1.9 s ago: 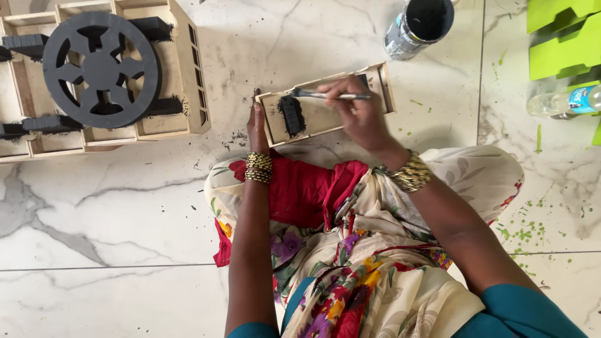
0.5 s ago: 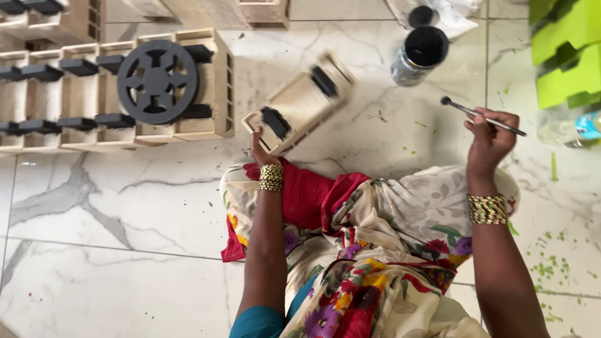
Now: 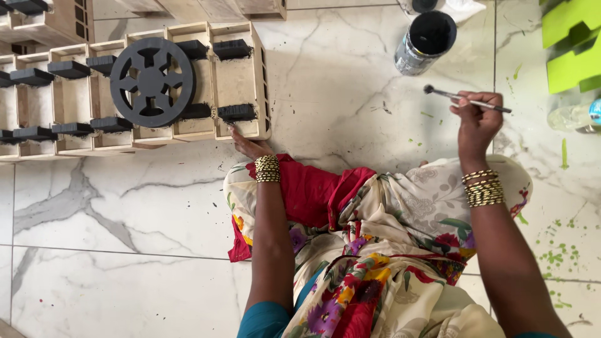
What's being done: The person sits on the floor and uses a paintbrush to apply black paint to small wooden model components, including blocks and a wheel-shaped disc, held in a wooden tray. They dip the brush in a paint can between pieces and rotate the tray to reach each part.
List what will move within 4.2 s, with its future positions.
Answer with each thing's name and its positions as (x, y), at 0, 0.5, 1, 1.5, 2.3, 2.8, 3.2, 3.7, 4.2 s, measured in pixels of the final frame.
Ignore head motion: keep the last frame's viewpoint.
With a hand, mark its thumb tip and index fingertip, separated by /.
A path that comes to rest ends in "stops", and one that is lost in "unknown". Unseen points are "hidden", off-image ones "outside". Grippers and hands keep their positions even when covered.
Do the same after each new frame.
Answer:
paintbrush: (467, 100) (446, 109) (442, 114) (432, 110) (422, 114) (427, 98) (426, 118) (360, 107) (379, 123)
wooden tray with two black blocks: (260, 7) (260, 7) (260, 7) (260, 7) outside (324, 36) (335, 86) (344, 83) (345, 85)
left hand: (228, 128)/(230, 125) (197, 151)/(218, 130) (189, 144)/(211, 129) (206, 148)/(194, 153) (294, 22)/outside (335, 94)/(342, 82) (316, 145)/(320, 138) (300, 101)/(311, 101) (313, 102)/(316, 106)
right hand: (464, 97)/(473, 96) (443, 107)/(450, 106) (438, 114)/(445, 112) (430, 111)/(437, 108) (421, 115)/(425, 112) (427, 98)/(432, 98) (424, 119)/(432, 117) (356, 109)/(362, 108) (375, 122)/(379, 122)

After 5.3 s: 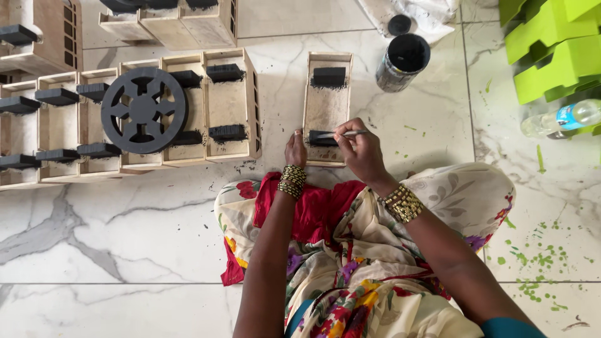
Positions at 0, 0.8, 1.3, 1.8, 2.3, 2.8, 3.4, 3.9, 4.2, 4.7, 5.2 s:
paintbrush: (342, 134) (421, 61) (415, 64) (446, 63) (431, 89) (348, 131) (363, 130) (363, 132) (339, 132) (358, 140) (334, 166)
wooden tray with two black blocks: (327, 108) (317, 124) (317, 126) (318, 121) (323, 110) (329, 107) (333, 106) (332, 108) stops
left hand: (296, 127)/(303, 127) (286, 146)/(296, 152) (286, 147)/(296, 151) (288, 140)/(296, 143) (292, 125)/(296, 125) (298, 127)/(302, 127) (300, 127)/(304, 127) (299, 128)/(304, 129) stops
right hand: (341, 132)/(344, 132) (419, 61)/(422, 61) (412, 62)/(413, 63) (452, 61)/(453, 58) (433, 91)/(440, 88) (346, 132)/(350, 132) (355, 131)/(358, 130) (353, 133)/(357, 132) (336, 132)/(339, 134) (359, 141)/(359, 141) (342, 175)/(339, 174)

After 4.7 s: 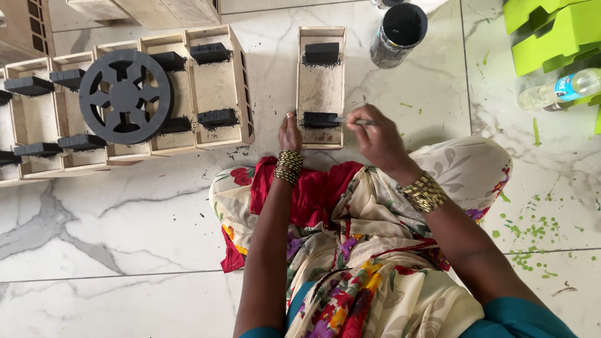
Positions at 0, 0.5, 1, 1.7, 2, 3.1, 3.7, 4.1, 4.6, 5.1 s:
paintbrush: (353, 121) (328, 148) (326, 148) (351, 153) (327, 150) (335, 152) (330, 148) (363, 150) (369, 134) (365, 129)
left hand: (289, 109)/(293, 110) (287, 107)/(293, 109) (285, 109)/(294, 110) (286, 109)/(293, 109) (284, 110)/(292, 112) (284, 108)/(293, 109) (282, 110)/(292, 112) (283, 110)/(292, 111) (293, 136)/(289, 139) (279, 131)/(281, 131)
right hand: (353, 122)/(354, 121) (337, 157)/(334, 157) (335, 157)/(330, 155) (352, 161)/(348, 158) (334, 154)/(329, 154) (339, 158)/(337, 155) (340, 157)/(334, 152) (362, 157)/(358, 153) (366, 133)/(368, 133) (363, 127)/(365, 127)

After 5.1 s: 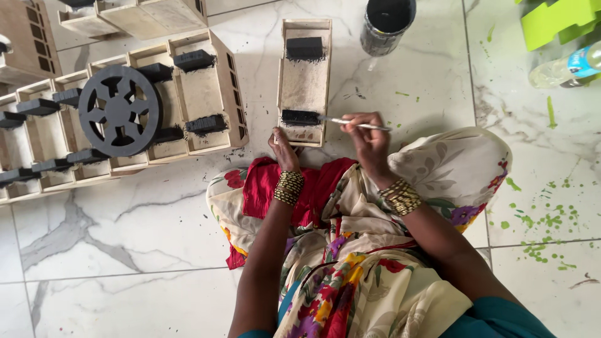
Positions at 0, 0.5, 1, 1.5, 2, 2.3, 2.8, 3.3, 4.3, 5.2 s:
paintbrush: (354, 123) (351, 88) (336, 113) (338, 114) (332, 104) (323, 103) (327, 110) (334, 110) (326, 97) (337, 139)
wooden tray with two black blocks: (304, 82) (311, 94) (323, 94) (323, 95) (322, 95) (323, 94) (322, 94) (322, 92) (322, 93) (317, 83)
left hand: (274, 128)/(278, 127) (254, 96)/(257, 99) (258, 100)/(264, 105) (254, 102)/(266, 109) (254, 103)/(266, 110) (253, 102)/(266, 110) (254, 99)/(266, 108) (253, 95)/(263, 103) (252, 99)/(264, 105) (259, 95)/(264, 99)
right hand: (351, 122)/(354, 122) (351, 88)/(355, 85) (335, 111)/(337, 111) (333, 110)/(337, 111) (330, 100)/(333, 102) (319, 100)/(322, 101) (320, 107)/(325, 107) (331, 108)/(334, 108) (326, 95)/(329, 94) (336, 142)/(341, 139)

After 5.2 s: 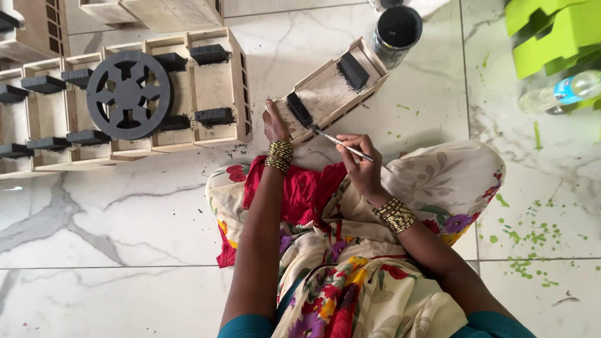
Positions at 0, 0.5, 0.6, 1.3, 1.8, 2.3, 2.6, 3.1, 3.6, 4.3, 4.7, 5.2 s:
paintbrush: (342, 144) (340, 140) (336, 139) (332, 137) (323, 155) (332, 136) (396, 80) (403, 85) (356, 115) (336, 88) (333, 97) (328, 104)
wooden tray with two black blocks: (327, 90) (325, 90) (326, 89) (326, 90) (327, 90) (327, 89) (326, 91) (323, 106) (323, 106) (312, 115) stops
left hand: (267, 98)/(270, 103) (271, 98)/(274, 105) (271, 99)/(275, 105) (273, 102)/(276, 108) (274, 101)/(280, 105) (275, 100)/(278, 105) (279, 106)/(277, 110) (272, 109)/(251, 98) (349, 108)/(351, 92) (342, 89)/(343, 82) (337, 96)/(340, 93) (336, 102)/(342, 98)
right hand: (340, 147)/(346, 144) (336, 142)/(342, 141) (331, 137)/(337, 136) (330, 141)/(334, 141) (324, 160)/(324, 159) (329, 139)/(330, 139) (391, 84)/(402, 79) (401, 84)/(406, 82) (352, 111)/(357, 103) (372, 92)/(369, 91) stops

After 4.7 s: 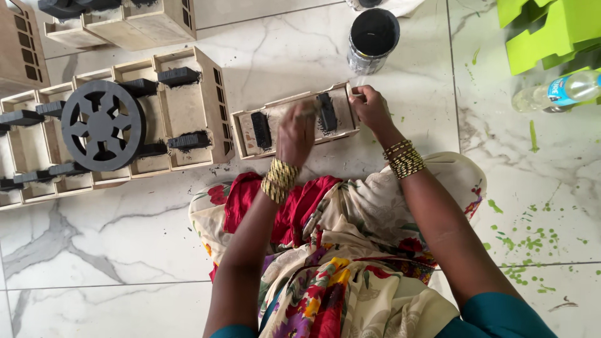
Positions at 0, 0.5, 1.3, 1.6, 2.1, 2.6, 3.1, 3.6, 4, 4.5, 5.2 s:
paintbrush: (306, 111) (303, 117) (300, 120) (295, 118) (301, 134) (309, 132) (308, 128) (301, 108) (301, 103) (295, 109) (309, 112)
wooden tray with two black blocks: (295, 121) (295, 120) (299, 120) (305, 120) stops
left hand: (310, 109)/(314, 106) (312, 114)/(317, 110) (310, 114)/(309, 111) (301, 117)/(297, 115) (313, 125)/(311, 124) (321, 126)/(319, 124) (320, 121)/(316, 120) (315, 105)/(313, 101) (313, 100)/(310, 97) (306, 105)/(303, 102) (317, 108)/(317, 105)
right hand: (350, 96)/(352, 92) (349, 95)/(351, 91) (355, 97)/(356, 92) (360, 96)/(360, 91) stops

